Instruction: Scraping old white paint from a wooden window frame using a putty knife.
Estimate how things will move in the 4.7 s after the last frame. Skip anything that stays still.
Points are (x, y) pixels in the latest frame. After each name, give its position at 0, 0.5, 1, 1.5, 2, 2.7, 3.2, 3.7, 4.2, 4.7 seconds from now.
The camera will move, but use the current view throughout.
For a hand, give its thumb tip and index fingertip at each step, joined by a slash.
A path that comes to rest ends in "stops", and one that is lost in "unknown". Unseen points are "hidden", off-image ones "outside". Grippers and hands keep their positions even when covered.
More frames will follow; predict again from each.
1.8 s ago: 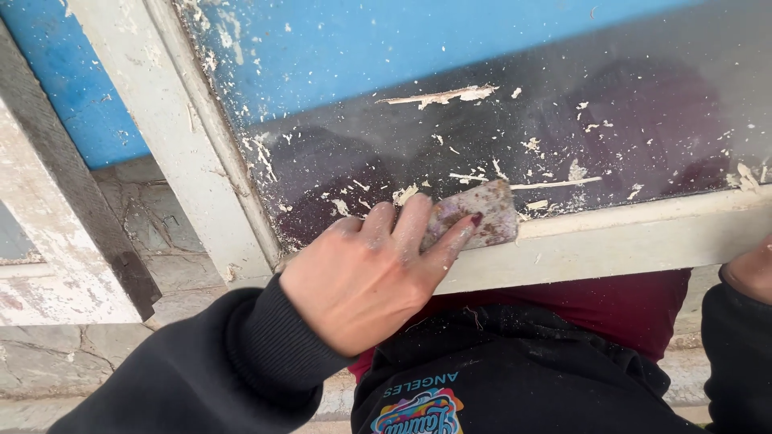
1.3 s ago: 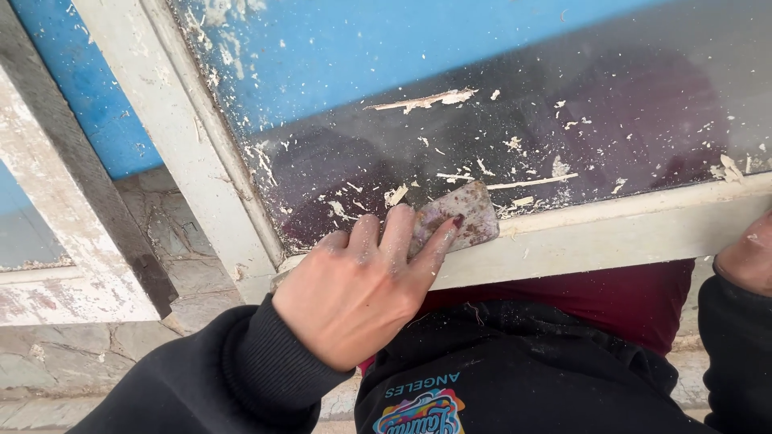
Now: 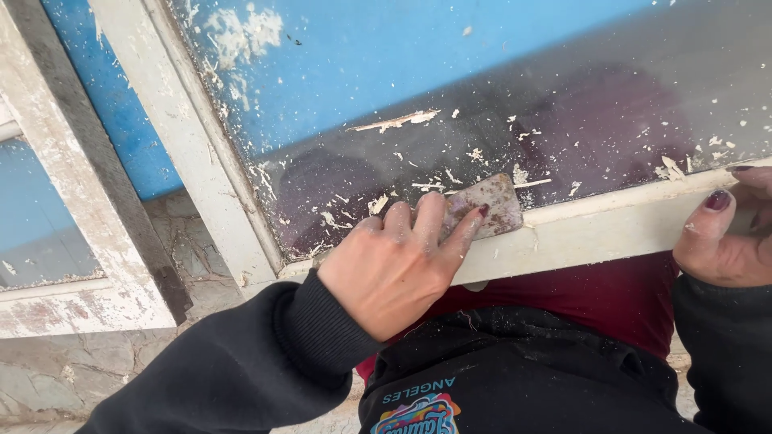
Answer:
putty knife with wooden handle: (439, 222) (473, 215) (481, 212) (511, 194) (636, 148) (373, 261) (365, 257) (327, 289) (353, 322) (449, 270)
left hand: (432, 238)/(465, 194) (466, 233)/(498, 188) (475, 227)/(511, 184) (504, 208)/(543, 169) (632, 158)/(679, 118) (372, 295)/(385, 254) (367, 278)/(392, 270) (311, 277)/(333, 272) (322, 311)/(355, 304) (289, 297)/(230, 246)
right hand: (720, 199)/(739, 170) (725, 201)/(752, 178) (711, 199)/(754, 176) (741, 218)/outside (755, 260)/outside (704, 212)/(723, 188) outside/(753, 141) outside (381, 343)/(350, 321) (452, 287)/(438, 268)

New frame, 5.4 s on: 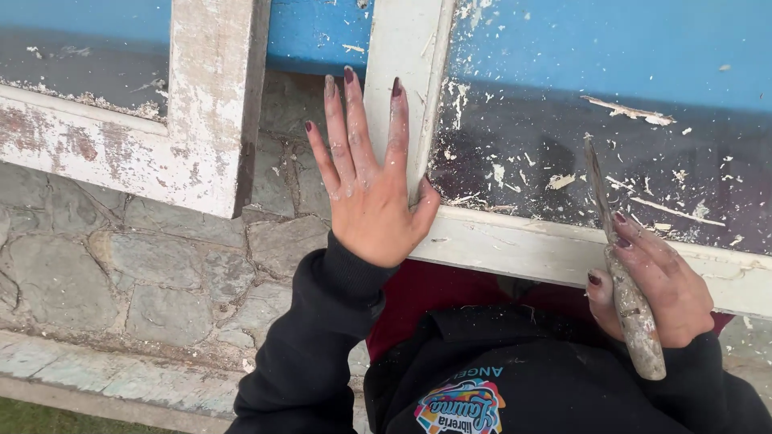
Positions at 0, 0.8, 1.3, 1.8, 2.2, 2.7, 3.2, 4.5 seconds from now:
putty knife with wooden handle: (619, 265) (618, 280) (621, 273) (558, 290) (485, 275) (447, 284) (438, 284) (445, 257)
left hand: (424, 185)/(396, 93) (415, 204)/(341, 137) (417, 165)/(411, 139) (381, 186)/(338, 148) (375, 179)/(337, 146) (385, 180)/(347, 142) (387, 178)/(356, 139) (386, 175)/(367, 132)
right hand: (594, 263)/(628, 250) (591, 276)/(623, 261) (594, 268)/(623, 255) (524, 296)/(543, 271) (472, 286)/(491, 271) (435, 299)/(442, 295) (425, 305)/(431, 295) (437, 268)/(440, 261)

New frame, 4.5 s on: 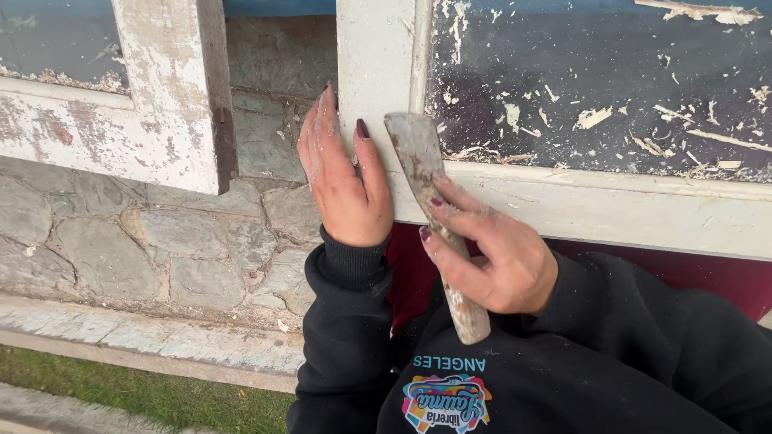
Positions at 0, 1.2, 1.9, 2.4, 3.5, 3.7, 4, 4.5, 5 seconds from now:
putty knife with wooden handle: (442, 224) (458, 242) (459, 239) (459, 219) (447, 200) (457, 211) (458, 201) (459, 188) (450, 167)
left hand: (364, 140)/(331, 93) (364, 133)/(338, 91) (361, 133)/(339, 91) (373, 131)/(353, 82) (395, 134)/(351, 62) (372, 122)/(338, 66) (364, 123)/(333, 65) (360, 121)/(330, 65) (355, 122)/(327, 68)
right hand: (435, 238)/(435, 230) (449, 259)/(454, 229) (450, 255)/(453, 225) (447, 233)/(453, 223) (441, 159)/(431, 123) (453, 172)/(440, 131) (444, 163)/(440, 111) (443, 143)/(438, 93) (443, 121)/(436, 72)

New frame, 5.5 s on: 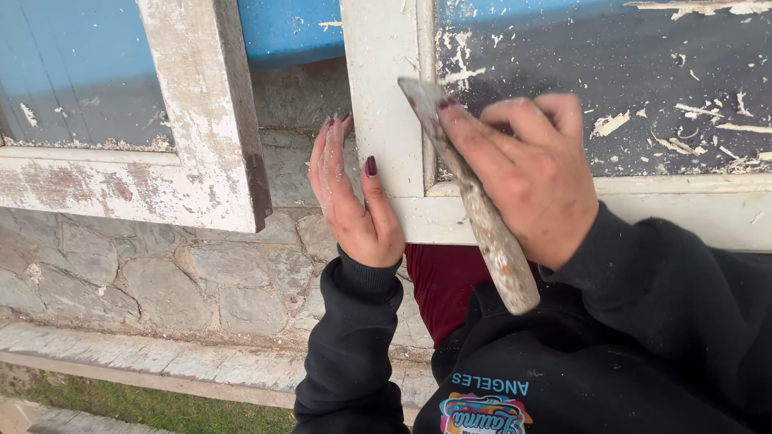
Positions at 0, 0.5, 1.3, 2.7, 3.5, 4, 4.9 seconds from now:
putty knife with wooden handle: (473, 195) (469, 170) outside outside outside outside outside
left hand: (372, 168)/(342, 129) (363, 175)/(331, 131) (360, 171)/(331, 128) (363, 159)/(328, 139) (360, 154)/(329, 134) (370, 150)/(333, 141) (368, 160)/(336, 146)
right hand: (456, 154)/(443, 111) (449, 144)/(436, 88) outside outside outside outside outside

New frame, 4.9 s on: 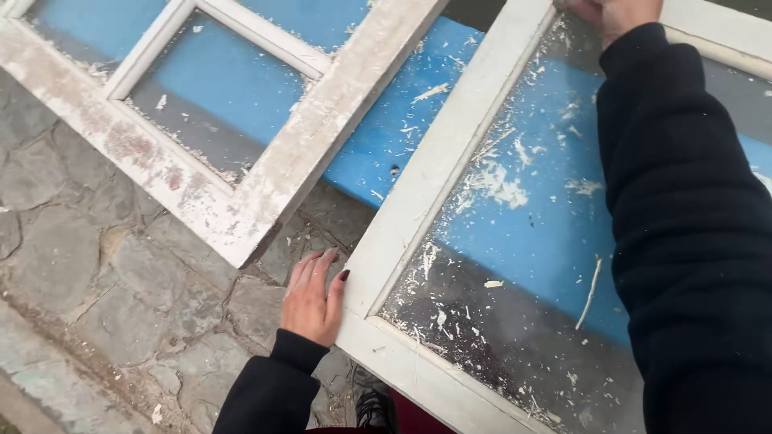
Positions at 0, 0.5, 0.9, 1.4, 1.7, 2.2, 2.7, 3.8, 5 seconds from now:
putty knife with wooden handle: (573, 2) (597, 11) (618, 18) (647, 28) (590, 81) (628, 47) (605, 74) (601, 76) (567, 122)
left hand: (342, 275)/(332, 250) (353, 270)/(344, 244) (351, 269)/(341, 243) (346, 271)/(334, 242) (351, 270)/(337, 241) (352, 270)/(335, 240) (351, 269)/(332, 239) (355, 263)/(333, 233) (358, 263)/(332, 232)

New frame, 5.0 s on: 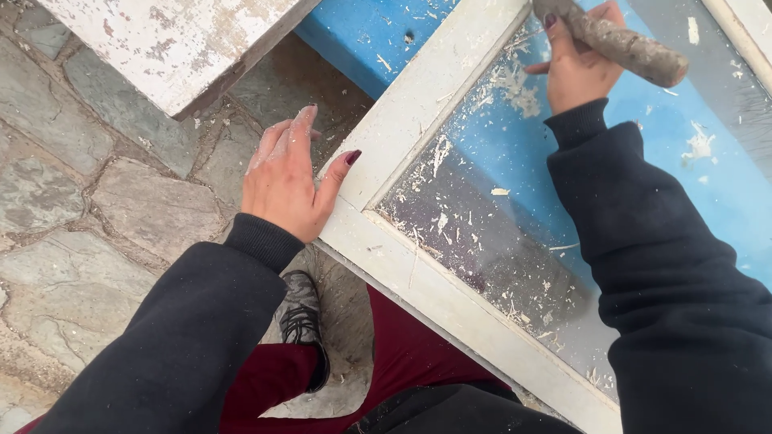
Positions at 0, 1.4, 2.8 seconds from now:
putty knife with wooden handle: (594, 34) (486, 172) (469, 193)
left hand: (348, 153)/(307, 108) (332, 152)/(308, 111) (305, 146)/(273, 97)
right hand: (553, 22)/(584, 8) (452, 149)/(469, 155) (428, 200)/(444, 195)

